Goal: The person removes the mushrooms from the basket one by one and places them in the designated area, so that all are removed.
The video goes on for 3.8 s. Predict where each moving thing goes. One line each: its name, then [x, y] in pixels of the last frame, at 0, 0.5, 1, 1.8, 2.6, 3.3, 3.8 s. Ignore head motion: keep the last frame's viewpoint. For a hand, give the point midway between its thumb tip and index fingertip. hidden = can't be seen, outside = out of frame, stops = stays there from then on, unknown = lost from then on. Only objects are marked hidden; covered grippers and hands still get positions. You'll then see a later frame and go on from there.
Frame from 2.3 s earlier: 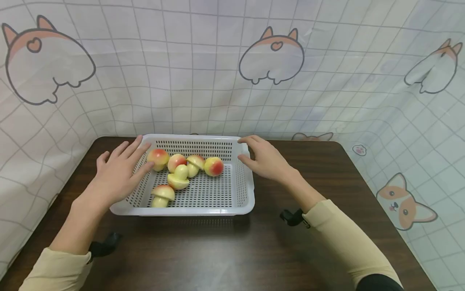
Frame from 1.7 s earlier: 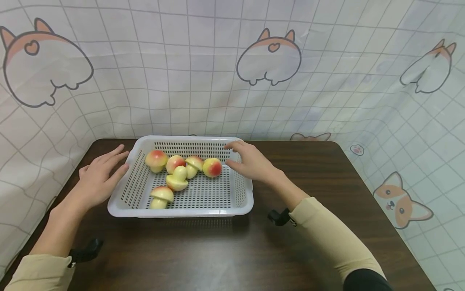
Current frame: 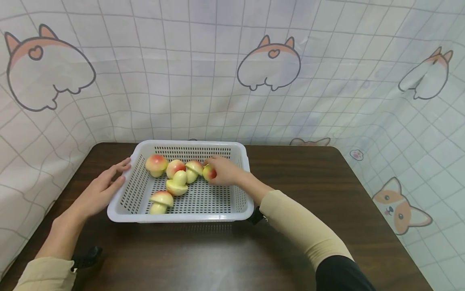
yellow toy mushroom with red cap: [210, 172] [211, 172] [211, 174] [212, 176] [210, 172] [220, 162] [232, 156]
right hand: [207, 172] [207, 175] [210, 171] [208, 169] [205, 168] [215, 157] [227, 150]

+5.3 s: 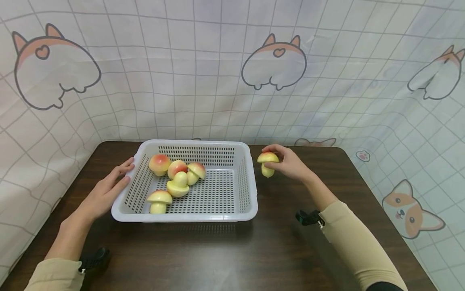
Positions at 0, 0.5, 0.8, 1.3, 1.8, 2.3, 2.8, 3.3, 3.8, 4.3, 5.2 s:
yellow toy mushroom with red cap: [268, 162] [269, 168] [269, 170] [269, 173] [269, 171] [272, 172] stops
right hand: [262, 157] [263, 162] [263, 164] [263, 167] [264, 164] [266, 165] [269, 165] stops

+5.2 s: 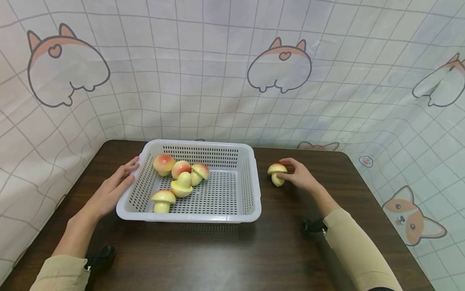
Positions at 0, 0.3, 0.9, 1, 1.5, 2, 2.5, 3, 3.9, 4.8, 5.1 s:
right hand: [276, 167] [275, 168] [273, 168] [273, 167] [276, 165] [276, 154] [262, 143] [242, 139] [209, 150] [197, 162] [197, 167]

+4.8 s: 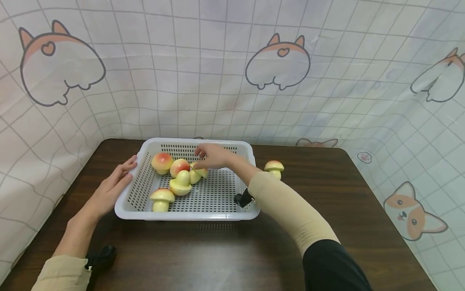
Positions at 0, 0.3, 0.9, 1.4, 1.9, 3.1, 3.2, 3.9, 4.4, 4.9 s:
yellow toy mushroom with red cap: [197, 172] [197, 172] [202, 174] [203, 174] [203, 173] [214, 160] [216, 160] [234, 160] [246, 162] [259, 169]
right hand: [196, 160] [195, 166] [198, 169] [197, 170] [197, 169] [207, 157] [209, 157] [226, 157] [239, 160] [251, 164]

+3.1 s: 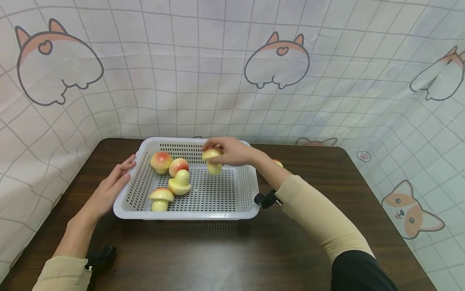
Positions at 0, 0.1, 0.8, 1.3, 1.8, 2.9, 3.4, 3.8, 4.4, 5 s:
yellow toy mushroom with red cap: [213, 159] [215, 159] [233, 159] [245, 161] [258, 168] [280, 168] [290, 168] [293, 169] [296, 173] [294, 174]
right hand: [206, 156] [208, 156] [226, 157] [238, 159] [251, 164] [273, 164] [283, 163] [287, 163] [290, 166] [288, 167]

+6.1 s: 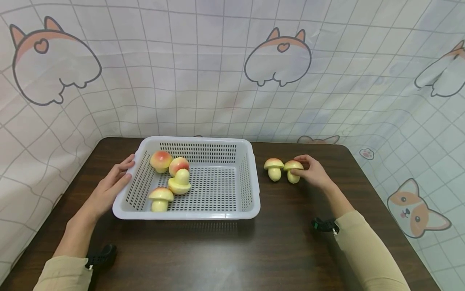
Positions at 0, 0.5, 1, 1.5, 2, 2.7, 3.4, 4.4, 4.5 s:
right hand: [290, 164] [290, 162] [290, 162] [292, 161] [297, 156] [293, 143] [276, 141] [238, 140] [234, 141]

